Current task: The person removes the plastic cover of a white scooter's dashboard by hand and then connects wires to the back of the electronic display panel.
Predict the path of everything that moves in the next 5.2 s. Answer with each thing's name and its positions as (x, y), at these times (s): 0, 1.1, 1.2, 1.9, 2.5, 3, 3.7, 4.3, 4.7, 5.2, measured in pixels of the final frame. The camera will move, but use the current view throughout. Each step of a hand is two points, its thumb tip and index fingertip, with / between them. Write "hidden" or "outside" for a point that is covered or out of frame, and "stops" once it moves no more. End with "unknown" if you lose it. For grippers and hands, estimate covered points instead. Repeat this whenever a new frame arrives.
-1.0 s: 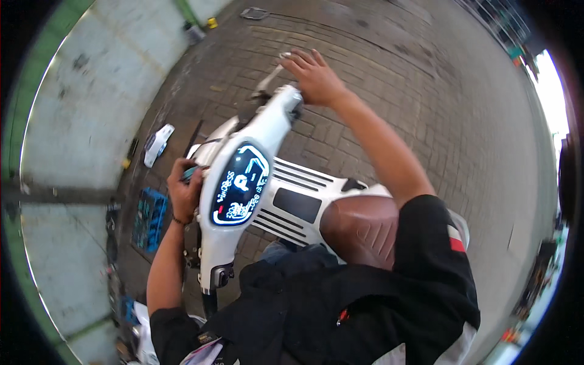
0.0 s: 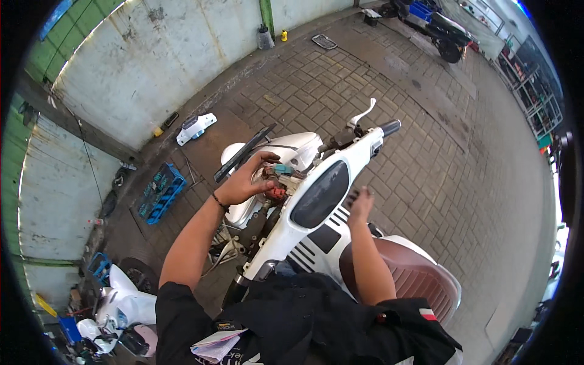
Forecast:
wiring bundle with red and clear connectors: (279, 181) (275, 173) (274, 173) (280, 170) (276, 169) (277, 169) (276, 169) (274, 169) stops
left hand: (275, 185)/(275, 155) (270, 175)/(265, 160) (269, 174)/(265, 160) (266, 179)/(265, 167) (261, 176)/(264, 165) (265, 174)/(263, 164) (261, 167)/(268, 169) (259, 166)/(272, 160) (260, 165)/(274, 167) (262, 171)/(260, 174)
right hand: (363, 186)/(362, 186) (276, 184)/(275, 159) (275, 182)/(271, 159) (282, 167)/(282, 151) (281, 164)/(280, 151) (282, 166)/(282, 157) (280, 167)/(280, 155) (280, 168)/(279, 156) (276, 172)/(271, 159) (272, 171)/(273, 159)

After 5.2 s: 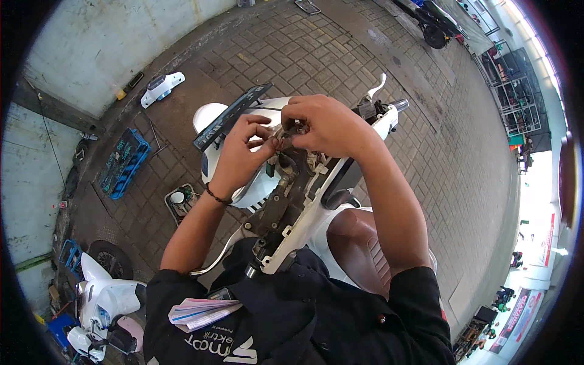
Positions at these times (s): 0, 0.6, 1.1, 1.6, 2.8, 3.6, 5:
wiring bundle with red and clear connectors: (285, 140) (285, 145) (287, 148) (284, 146) (283, 143) (302, 140) (302, 140)
left hand: (274, 139)/(270, 142) (278, 148)/(277, 149) (276, 150)/(275, 152) (270, 148)/(268, 149) (269, 145)/(265, 149) (235, 189)/(226, 148) (295, 132)/(297, 150)
right hand: (293, 141)/(293, 126) (292, 142)/(289, 131) (295, 142)/(292, 138) (293, 142)/(286, 137) (287, 127)/(287, 119) (291, 144)/(274, 154) (416, 295)/(413, 294)

